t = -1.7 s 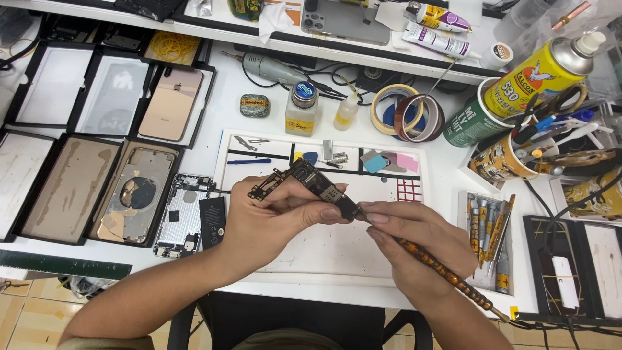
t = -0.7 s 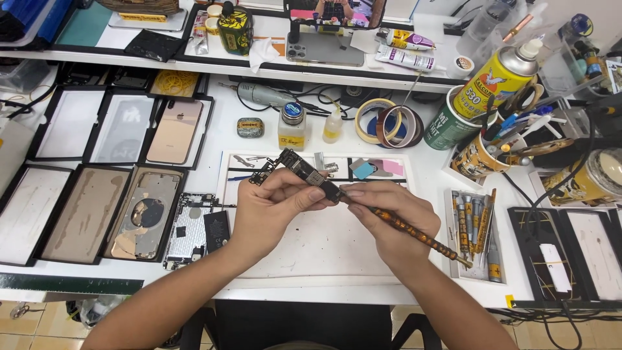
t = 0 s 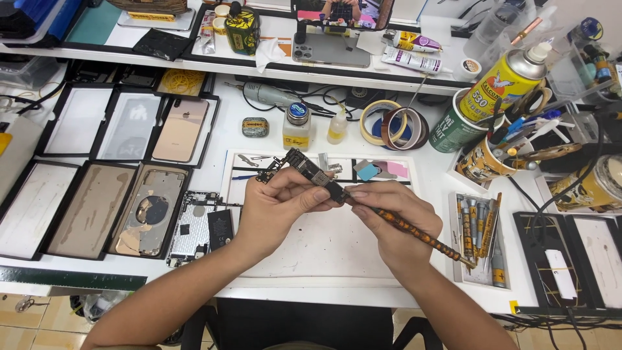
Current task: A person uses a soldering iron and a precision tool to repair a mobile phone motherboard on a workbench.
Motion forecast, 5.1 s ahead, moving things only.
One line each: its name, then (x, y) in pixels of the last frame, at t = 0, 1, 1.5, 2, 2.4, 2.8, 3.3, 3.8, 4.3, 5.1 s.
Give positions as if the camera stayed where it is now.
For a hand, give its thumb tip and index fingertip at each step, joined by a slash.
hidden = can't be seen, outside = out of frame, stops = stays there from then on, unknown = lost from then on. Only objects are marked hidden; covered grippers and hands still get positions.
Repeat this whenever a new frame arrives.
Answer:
black phone motherboard: (308, 170) (310, 173) (289, 162) (306, 164) (309, 164) (308, 163) (310, 162) (322, 168) (323, 174) (336, 201)
orange patterned precision knife: (411, 230) (410, 234) (408, 231) (406, 229) (405, 226) (405, 227) (406, 216) (381, 232) (385, 231) (390, 233)
left hand: (324, 194)/(324, 190) (326, 197)/(321, 194) (288, 193)/(295, 176) (304, 194)/(310, 182) (320, 187)/(321, 180) (320, 186)/(321, 178) (319, 184)/(324, 175) (321, 181)/(331, 184) (326, 183)/(335, 194) (337, 207)/(334, 198)

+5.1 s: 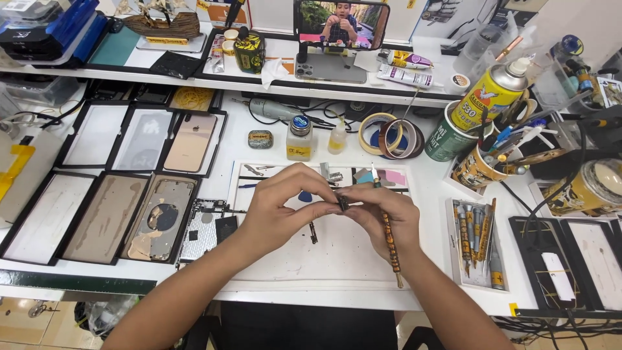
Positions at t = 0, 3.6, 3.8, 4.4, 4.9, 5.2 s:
black phone motherboard: (336, 201) hidden hidden (327, 220) (331, 228) (331, 226)
orange patterned precision knife: (388, 231) hidden hidden (389, 253) stops
left hand: (337, 206)/(335, 197) outside/(96, 161) (319, 214)/(333, 159) (328, 224)/(324, 209) (326, 223)/(327, 222) (324, 221)/(326, 218)

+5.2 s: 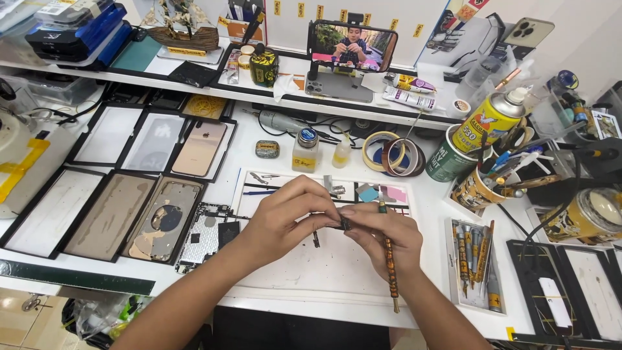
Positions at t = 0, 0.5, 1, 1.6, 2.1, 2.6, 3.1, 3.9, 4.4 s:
black phone motherboard: (340, 223) (342, 223) (342, 222) (336, 224) (334, 228) (322, 228) (310, 227) (342, 227) (342, 227)
left hand: (335, 217)/(338, 213) (337, 218)/(338, 213) (335, 215)/(340, 211) (336, 214)/(337, 208) (339, 217)/(338, 211) (323, 227)/(330, 217) (327, 220)/(328, 210) (337, 220)/(338, 215) (339, 221)/(337, 214)

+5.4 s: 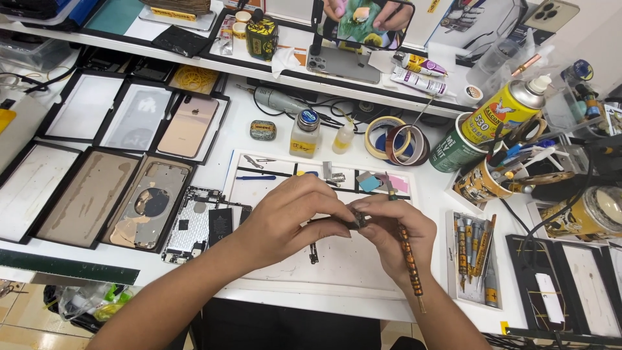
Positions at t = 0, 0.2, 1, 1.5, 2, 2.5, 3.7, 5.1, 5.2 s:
black phone motherboard: (348, 222) (348, 224) (343, 230) (331, 239) (328, 239) (331, 231) (334, 198) (333, 170) (323, 173)
orange patterned precision knife: (408, 253) (404, 257) (406, 246) (407, 246) (406, 243) (404, 236) (404, 216) (418, 214) (442, 221)
left hand: (349, 227)/(353, 215) (348, 224)/(351, 215) (347, 225)/(347, 221) (344, 227)/(344, 224) (336, 221)/(342, 225) (333, 205)/(340, 213) (107, 309)/(103, 309) (349, 180)/(357, 148) (345, 182)/(344, 148)
right hand: (361, 223)/(358, 210) (357, 226)/(354, 212) (362, 221)/(353, 207) (364, 222)/(352, 208) (366, 222)/(353, 214) (364, 210)/(357, 207) (360, 188)/(363, 190) (397, 177)/(382, 157) (440, 180)/(413, 158)

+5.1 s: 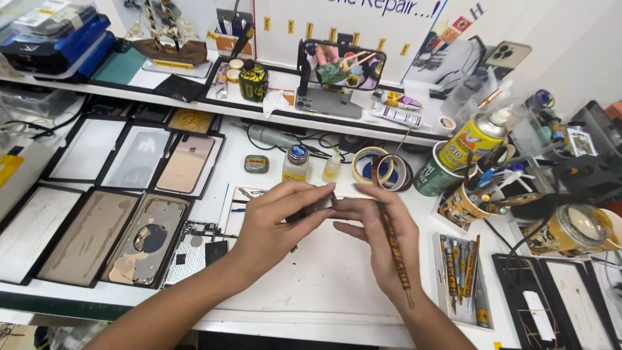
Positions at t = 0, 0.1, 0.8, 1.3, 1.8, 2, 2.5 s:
black phone motherboard: (316, 206) (307, 210) (311, 208) (318, 215) stops
orange patterned precision knife: (393, 243) (414, 249) (383, 238) (388, 246) (392, 255) stops
left hand: (330, 215)/(335, 187) (327, 217)/(324, 188) (314, 217)/(325, 197) (318, 229)/(325, 213) (320, 232)/(325, 216) (320, 232)/(324, 216) (321, 232)/(324, 211)
right hand: (372, 211)/(360, 193) (408, 213)/(386, 192) (360, 231)/(351, 208) (361, 239)/(355, 223) stops

